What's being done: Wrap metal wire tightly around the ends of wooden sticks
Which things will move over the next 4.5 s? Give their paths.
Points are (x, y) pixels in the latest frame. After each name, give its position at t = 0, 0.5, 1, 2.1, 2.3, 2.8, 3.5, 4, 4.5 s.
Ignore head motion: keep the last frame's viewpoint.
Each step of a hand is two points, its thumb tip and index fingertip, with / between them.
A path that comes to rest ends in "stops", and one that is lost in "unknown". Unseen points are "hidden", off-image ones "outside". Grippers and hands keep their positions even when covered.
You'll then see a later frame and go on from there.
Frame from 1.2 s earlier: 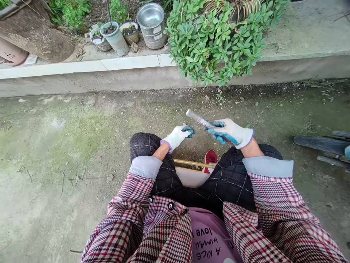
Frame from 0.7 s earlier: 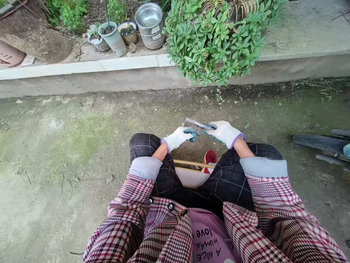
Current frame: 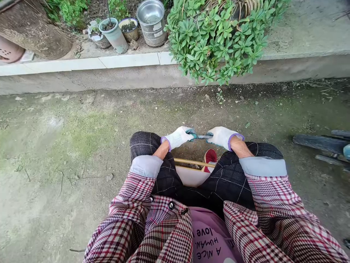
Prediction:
short wooden stick: (201, 137) (201, 131) (203, 126) (201, 120) (198, 124) (202, 126) (201, 141) (199, 121) hidden
thin metal wire: (199, 137) (201, 133) (200, 128) (199, 123) (200, 127) (200, 128) (199, 140) (199, 123) (200, 138)
right hand: (201, 132)/(201, 131) (206, 141)/(206, 140) (207, 134)/(209, 135) (203, 129)/(206, 130) (203, 137)/(204, 135) (207, 134)/(209, 134) (208, 145)/(209, 145) (201, 132)/(206, 132) unknown

